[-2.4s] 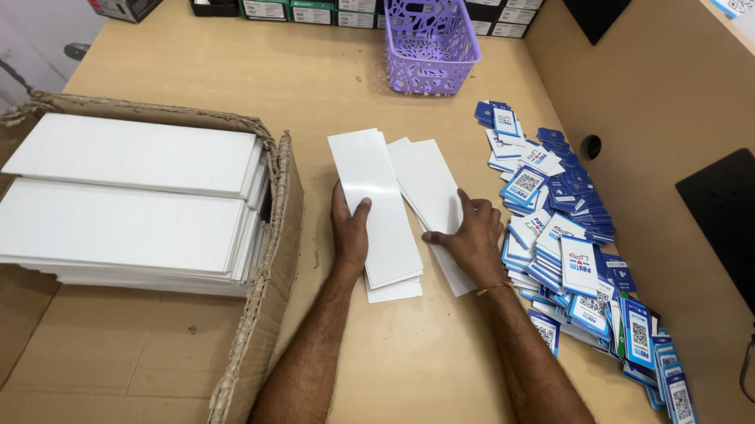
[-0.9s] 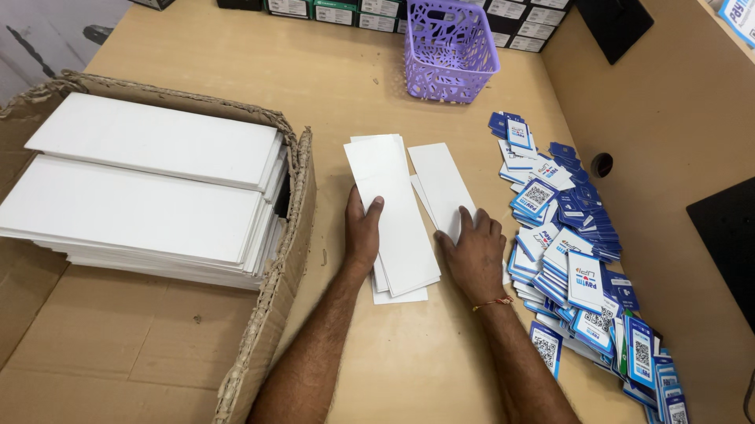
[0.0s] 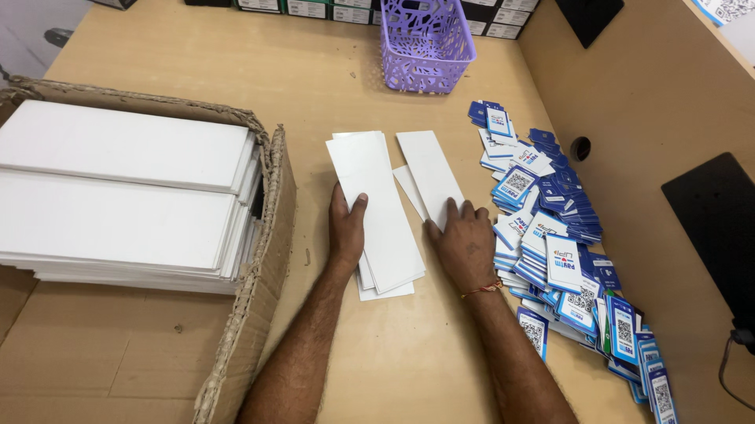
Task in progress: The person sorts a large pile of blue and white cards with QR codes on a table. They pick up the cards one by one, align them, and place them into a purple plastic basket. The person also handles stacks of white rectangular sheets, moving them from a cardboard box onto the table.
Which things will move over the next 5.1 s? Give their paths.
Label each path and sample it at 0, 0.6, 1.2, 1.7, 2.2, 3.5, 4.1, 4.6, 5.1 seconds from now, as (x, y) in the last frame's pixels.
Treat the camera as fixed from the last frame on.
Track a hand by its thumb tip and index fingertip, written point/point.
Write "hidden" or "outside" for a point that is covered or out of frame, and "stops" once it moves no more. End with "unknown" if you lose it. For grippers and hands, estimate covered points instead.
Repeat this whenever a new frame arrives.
stack of white rectangular sheets: (376, 212) (375, 216) (374, 214) (365, 206) (362, 207) (369, 216) (369, 233) (362, 239) (362, 239)
white rectangular sheet: (438, 198) (378, 216) hidden hidden hidden hidden hidden hidden hidden
white rectangular sheet: (415, 198) (440, 214) (447, 192) (365, 203) hidden hidden hidden hidden hidden
white rectangular sheet: (387, 293) (387, 293) (387, 293) (387, 293) (417, 210) (421, 212) (418, 209) (425, 214) (433, 220)
left hand: (363, 196)/(358, 178) (364, 198)/(351, 179) (357, 191)/(346, 170) (339, 195)/(338, 173) (334, 198)/(331, 177) (350, 200)/(334, 173) (354, 211)/(313, 175) (405, 161)/(383, 158) (415, 156)/(395, 154)
right hand: (429, 224)/(451, 206) (416, 235)/(432, 210) (447, 211)/(456, 198) (417, 200)/(414, 186) (418, 233)/(428, 191) (427, 270)/(464, 214) (427, 262)/(448, 225) (436, 284)/(445, 231) (439, 292)/(454, 219)

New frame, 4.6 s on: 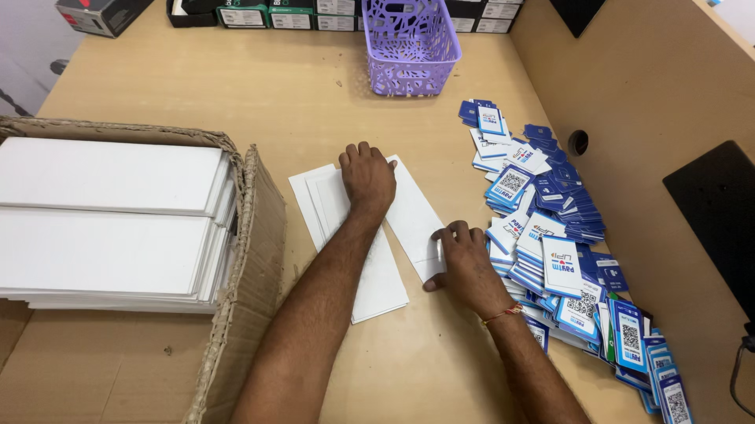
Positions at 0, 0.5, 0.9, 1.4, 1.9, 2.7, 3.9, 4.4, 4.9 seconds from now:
stack of white rectangular sheets: (352, 241) (352, 241) (352, 241) (352, 241) (352, 241) (351, 236) (404, 201) (469, 56) (183, 161)
white rectangular sheet: (414, 220) (424, 226) (427, 226) (430, 233) (415, 203) (345, 237) hidden hidden hidden
left hand: (393, 165)/(371, 162) (403, 158)/(384, 158) (409, 160)/(387, 160) (425, 165)/(391, 176) (381, 181)/(357, 161) (324, 223)/(293, 195) (384, 226)/(355, 191) (518, 81)/outside (156, 126)/(60, 41)
right hand: (428, 292)/(435, 237) (431, 301)/(444, 224) (433, 300)/(449, 222) (431, 306)/(455, 218) (416, 263)/(434, 206) (349, 232)/(381, 197) (396, 238)/(408, 207) (437, 159)/(459, 127) (297, 259)/(287, 189)

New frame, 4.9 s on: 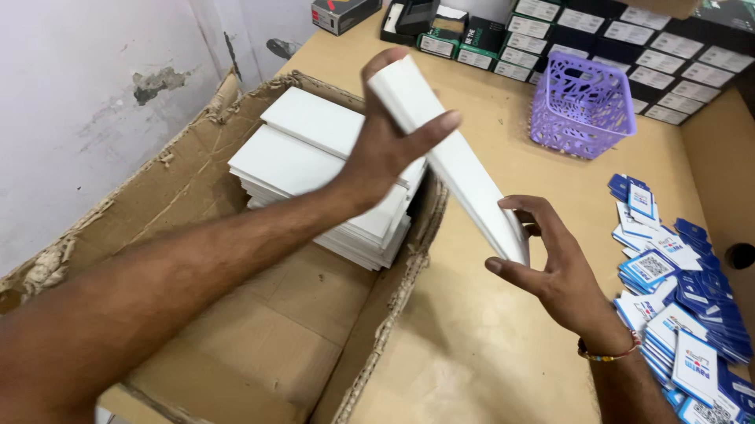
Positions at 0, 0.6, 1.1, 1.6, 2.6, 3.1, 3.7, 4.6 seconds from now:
stack of white rectangular sheets: (451, 159) (306, 201) (305, 179) stops
cardboard box of white sheets: (271, 265) (271, 265) (271, 265) (298, 250) (298, 205) (270, 244) stops
purple plastic basket: (582, 106) (582, 106) (582, 106) (582, 106) (582, 106) (610, 161) outside outside
left hand: (449, 129)/(403, 53) (240, 199)/(267, 186) (101, 188)/(113, 146) (126, 176)/(141, 163) (153, 165)/(165, 157) (82, 260)/(80, 250) outside/(200, 364) outside/(188, 410)
right hand: (486, 265)/(499, 206) (344, 260)/(361, 213) (410, 282)/(475, 238) (408, 309)/(439, 274) (389, 191)/(403, 160) (578, 249)/(576, 234) outside outside

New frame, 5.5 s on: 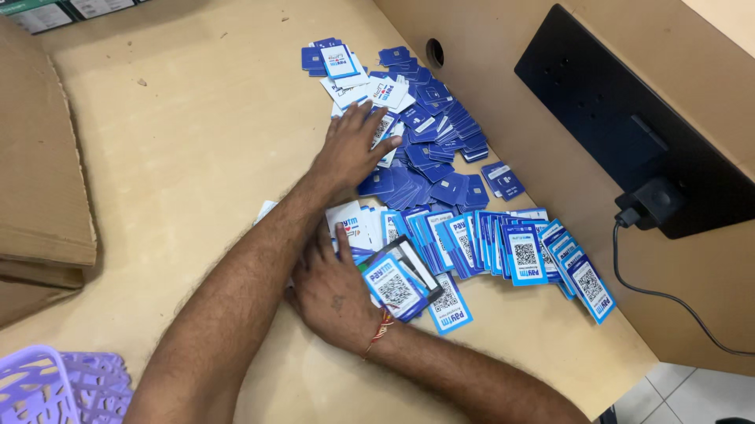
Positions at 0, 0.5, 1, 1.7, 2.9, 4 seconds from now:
bunch of blue and white QR cards: (336, 247) (258, 285) stops
thick stack of blue QR cards: (484, 244) (484, 250) (441, 247) (264, 292) (260, 300) hidden
loose bunch of white and blue QR cards: (366, 100) (366, 100) (366, 100) (366, 100) (366, 100) (350, 91)
left hand: (398, 142)/(381, 108) (416, 263)/(403, 193) (410, 274)/(429, 218) (245, 277)/(239, 254) (405, 331)/(422, 274) (383, 148)/(359, 110)
right hand: (280, 293)/(290, 233) (525, 271)/(581, 245) (438, 286)/(458, 215) (261, 292)/(277, 270) (448, 301)/(443, 265) (367, 101)/(376, 65)

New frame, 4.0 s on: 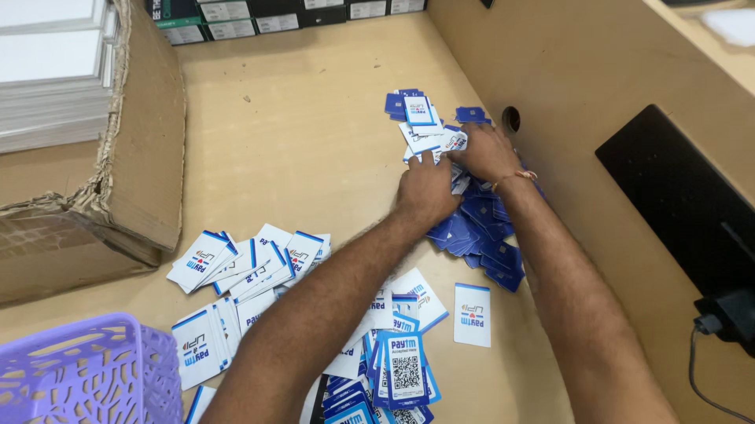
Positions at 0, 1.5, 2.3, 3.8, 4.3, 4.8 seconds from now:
loose bunch of white and blue QR cards: (432, 144) (393, 178) (361, 214) (271, 290) hidden hidden
small stack of Paytm QR cards: hidden hidden hidden (249, 323) (256, 318) (253, 289)
Paytm QR card: hidden hidden hidden (297, 338) (297, 338) (305, 325)
left hand: (456, 203)/(442, 165) (407, 219)/(407, 186) (339, 193)/(363, 163) outside outside (250, 301)/(255, 262)
right hand: (449, 157)/(463, 127) (383, 136)/(390, 110) (357, 232)/(349, 204) (347, 259)/(351, 223) (269, 340)/(250, 302) (268, 314)/(264, 292)

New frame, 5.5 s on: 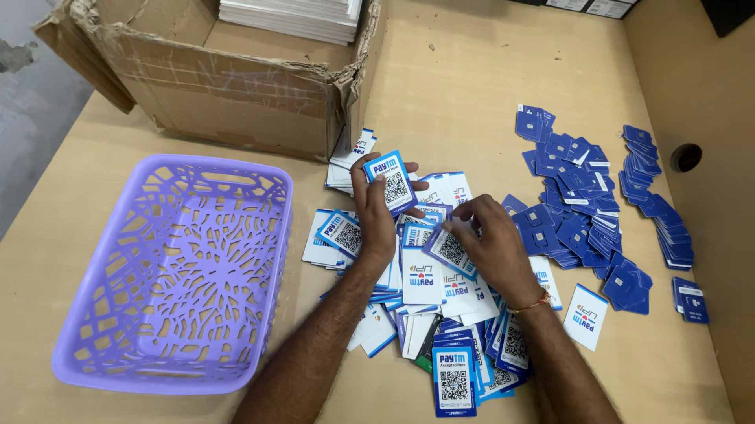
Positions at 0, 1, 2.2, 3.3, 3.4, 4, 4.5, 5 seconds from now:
small stack of Paytm QR cards: (389, 183) (391, 186) (399, 184) (378, 174) (383, 173) (427, 192) (371, 179) (425, 180)
Paytm QR card: (453, 250) (391, 186) hidden hidden hidden hidden hidden hidden
few Paytm QR cards: (419, 236) (427, 238) (433, 223) (454, 198) (467, 188) (427, 192) (371, 179) (425, 180)
left hand: (378, 174)/(384, 153) (384, 177)/(387, 151) (396, 170)/(399, 149) (372, 168)/(366, 139) (376, 167)/(374, 141) (417, 178)/(421, 157) (354, 165)/(355, 148) (413, 177)/(416, 148)
right hand: (443, 233)/(455, 222) (436, 251)/(443, 225) (435, 284)/(442, 236) (454, 202)/(468, 190) (470, 193)/(480, 184) (438, 195)/(445, 183) (432, 216)/(422, 197) (439, 197)/(443, 182)

